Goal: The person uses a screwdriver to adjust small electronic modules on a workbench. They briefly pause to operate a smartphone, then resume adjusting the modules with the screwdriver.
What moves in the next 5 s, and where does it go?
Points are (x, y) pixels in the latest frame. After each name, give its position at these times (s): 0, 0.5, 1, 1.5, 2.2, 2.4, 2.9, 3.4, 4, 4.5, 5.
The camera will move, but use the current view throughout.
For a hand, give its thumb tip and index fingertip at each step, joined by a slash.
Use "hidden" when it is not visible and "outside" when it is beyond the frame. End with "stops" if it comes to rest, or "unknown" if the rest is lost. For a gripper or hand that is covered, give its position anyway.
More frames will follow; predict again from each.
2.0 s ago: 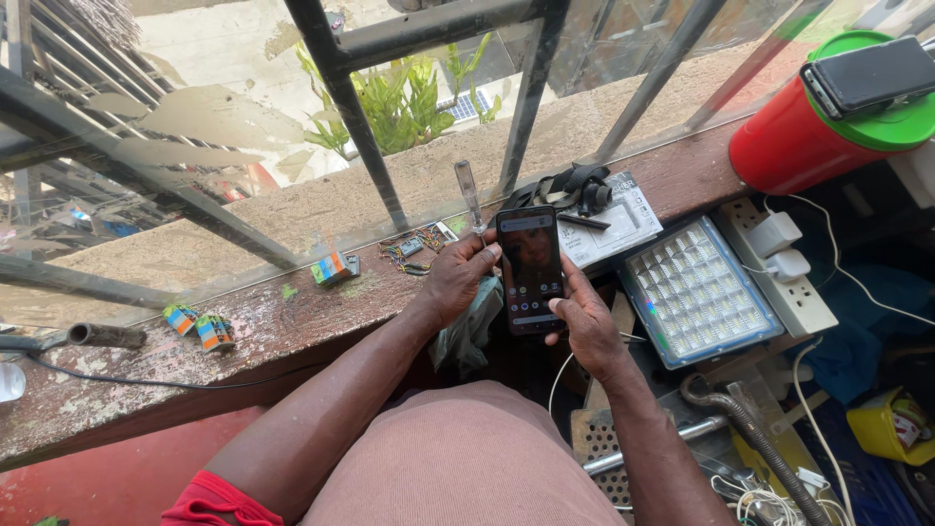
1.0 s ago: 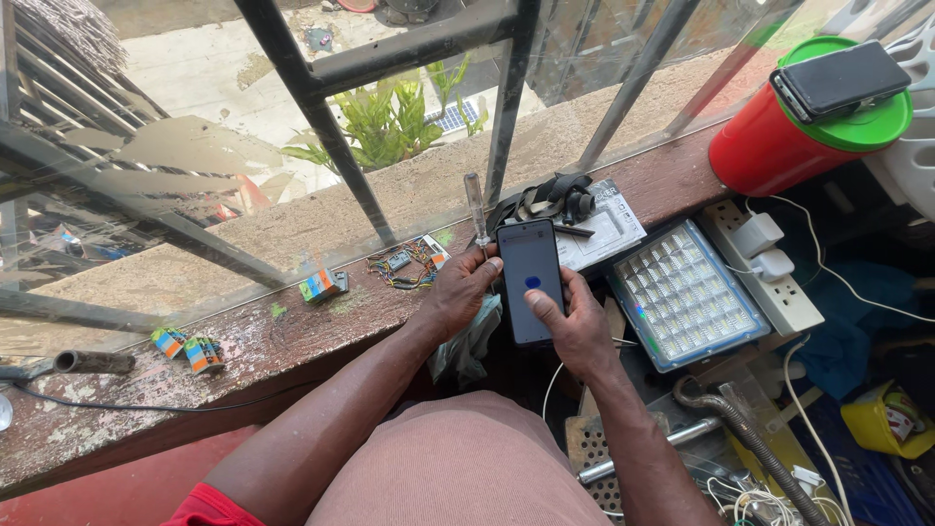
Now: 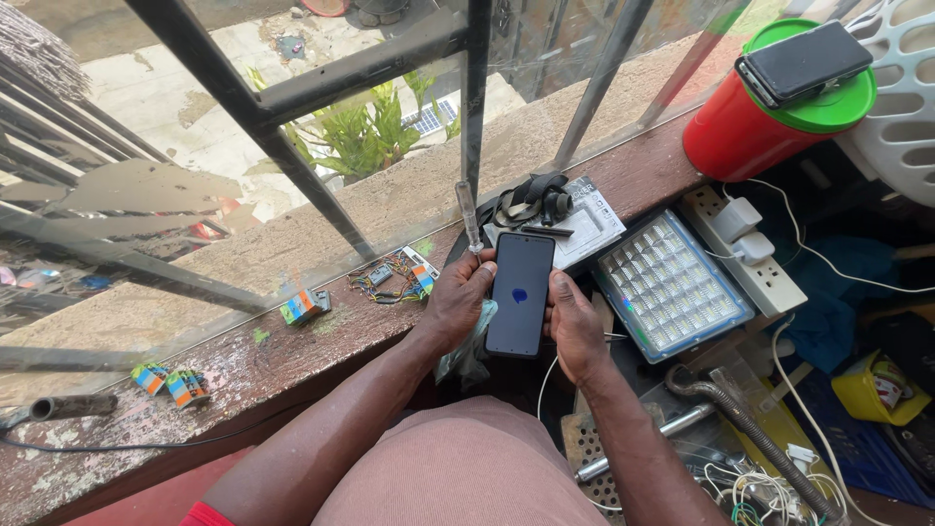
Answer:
black smartphone: (520, 295) (635, 237) (659, 195) (653, 193) (661, 186) (659, 185) (648, 184) (646, 195) (642, 191) (639, 193) (648, 195)
clear-handled screwdriver: (472, 229) (502, 229) (506, 232) (517, 226) (526, 225) (521, 225) (485, 217) (475, 216) (506, 214) (538, 224) (559, 226)
left hand: (494, 263)/(509, 258) (511, 265)/(525, 270) (511, 269)/(524, 275) (520, 261)/(535, 272) (528, 258)/(541, 272) (524, 260)/(537, 273) (491, 254)/(507, 263) (484, 254)/(501, 265) (504, 251)/(510, 255) (525, 249)/(500, 271) (546, 252)/(522, 268)
right hand: (567, 272)/(532, 268) (699, 211)/(652, 210) (708, 154)/(700, 172) (641, 183)/(687, 193) (621, 206)/(698, 181) (620, 205)/(695, 179) (613, 201)/(676, 188) (653, 211)/(668, 209) (634, 229)/(641, 211) (642, 233)/(653, 217) (674, 213)/(695, 204)

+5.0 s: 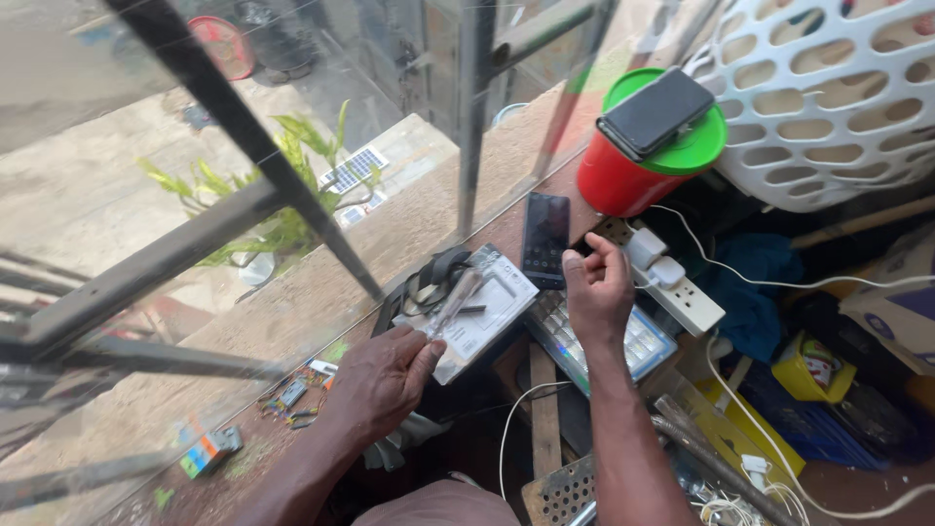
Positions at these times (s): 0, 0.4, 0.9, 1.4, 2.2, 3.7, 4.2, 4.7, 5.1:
clear-handled screwdriver: (449, 310) (484, 334) (322, 430) (258, 467) (259, 445) (387, 408) (512, 459) (732, 440) (458, 387)
light teal cloth: (402, 441) (402, 441) (402, 441) (402, 441) hidden (343, 474) (442, 475) (665, 480) (584, 517)
orange, blue and green terminal block module: (203, 454) (203, 454) (203, 454) (186, 523) (214, 510) (235, 480) stops
left hand: (441, 343)/(426, 361) (432, 422)/(427, 402) outside/(231, 507) (238, 512)/(223, 485) (248, 499)/(227, 477) outside (454, 452)/(472, 418) (339, 421)/(361, 401) (180, 490)/(179, 465)
right hand: (558, 257)/(576, 239) (468, 341)/(460, 345) (309, 458)/(304, 449) (274, 477)/(251, 456) (243, 465)/(267, 456) (369, 422)/(354, 408) (476, 493)/(484, 439) (710, 465)/(743, 459) (448, 373)/(433, 381)

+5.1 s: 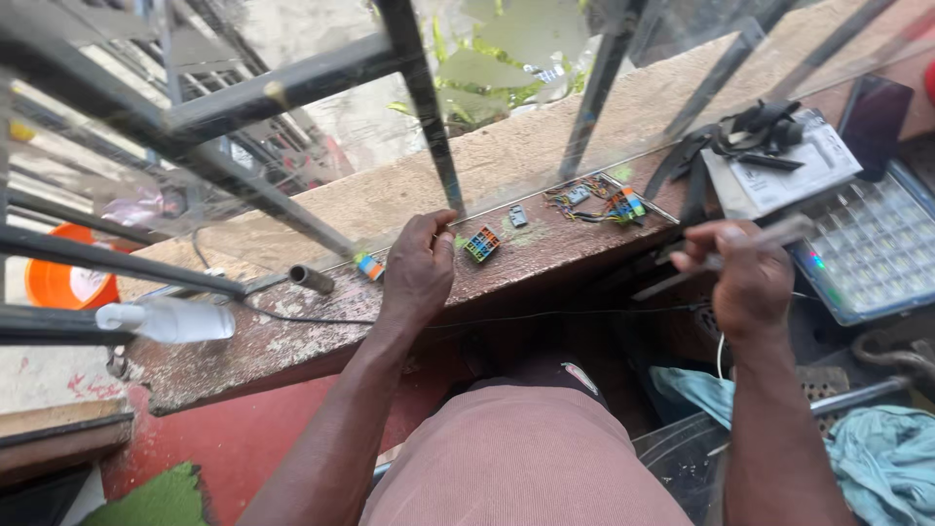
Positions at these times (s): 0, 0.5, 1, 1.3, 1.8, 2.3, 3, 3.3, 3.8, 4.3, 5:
clear-handled screwdriver: (730, 254) (589, 220) (585, 225) (558, 227) (552, 232) (550, 237) (549, 234) (546, 219) (534, 203) (522, 273) (518, 276)
left hand: (446, 231)/(448, 212) (482, 258)/(458, 231) (487, 265)/(471, 231) stops
right hand: (728, 236)/(699, 240) (575, 209)/(572, 210) (563, 220)/(564, 218) (538, 233)/(546, 219) (543, 231)/(547, 222) (539, 231)/(549, 230) (534, 221)/(548, 231) (527, 206)/(540, 219) (513, 192)/(533, 206) (506, 275)/(514, 269) (500, 270)/(495, 258)

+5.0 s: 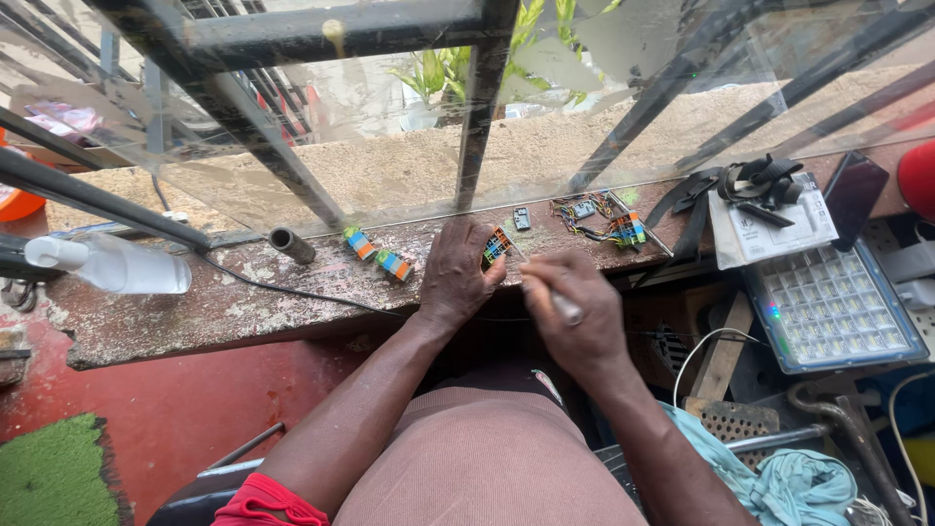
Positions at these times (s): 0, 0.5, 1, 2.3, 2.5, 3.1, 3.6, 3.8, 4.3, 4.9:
clear-handled screwdriver: (545, 288) (600, 217) (596, 223) (590, 269) (586, 255) (562, 290) (547, 288) (572, 279) (587, 262) (570, 284)
right hand: (528, 278)/(524, 264) (588, 207)/(573, 206) (582, 210)/(567, 210) (579, 258)/(568, 253) (578, 240)/(567, 239) (549, 281)/(544, 269) (540, 285)/(534, 272) (553, 268)/(546, 255) (575, 249)/(564, 244) (559, 277)/(551, 268)

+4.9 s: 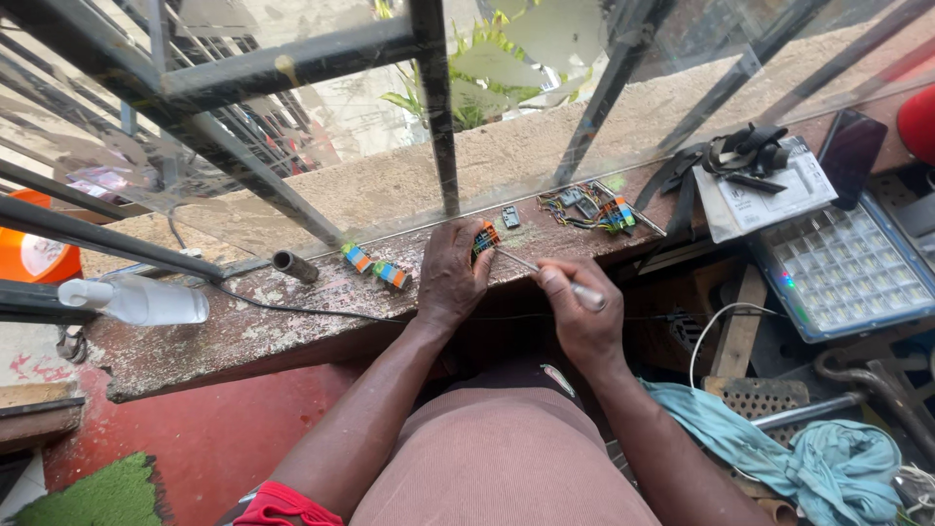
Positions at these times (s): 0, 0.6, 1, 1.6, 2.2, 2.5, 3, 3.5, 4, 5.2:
clear-handled screwdriver: (562, 282) (595, 263) (586, 253) (600, 250) (582, 252) (572, 252) (563, 250) (560, 252) (562, 254) (554, 247)
right hand: (550, 276)/(543, 269) (590, 248)/(589, 242) (573, 252)/(582, 235) (596, 242)/(591, 238) (579, 247)/(575, 239) (564, 244)/(560, 238) (554, 242)/(551, 238) (553, 247)/(550, 242) (553, 247)/(548, 242) (540, 242)/(539, 237)

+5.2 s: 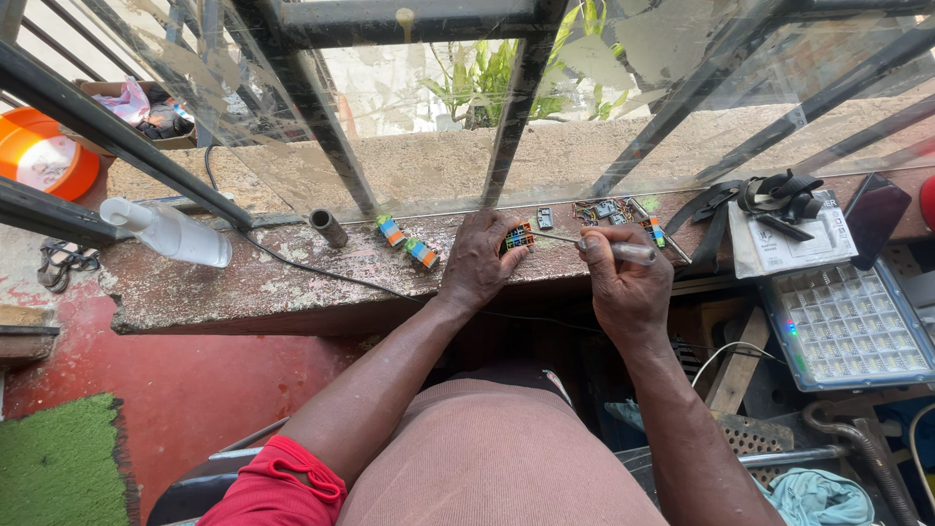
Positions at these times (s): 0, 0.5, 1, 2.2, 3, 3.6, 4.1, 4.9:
clear-handled screwdriver: (599, 247) (594, 193) (589, 199) (608, 260) (602, 266) (604, 266) (603, 266) (584, 272)
right hand: (587, 240)/(585, 235) (580, 186)/(579, 192) (572, 180)/(573, 191) (597, 255)/(588, 244) (595, 265)/(586, 253) (592, 262)/(575, 247) (592, 261)/(581, 243) (570, 267)/(562, 249)

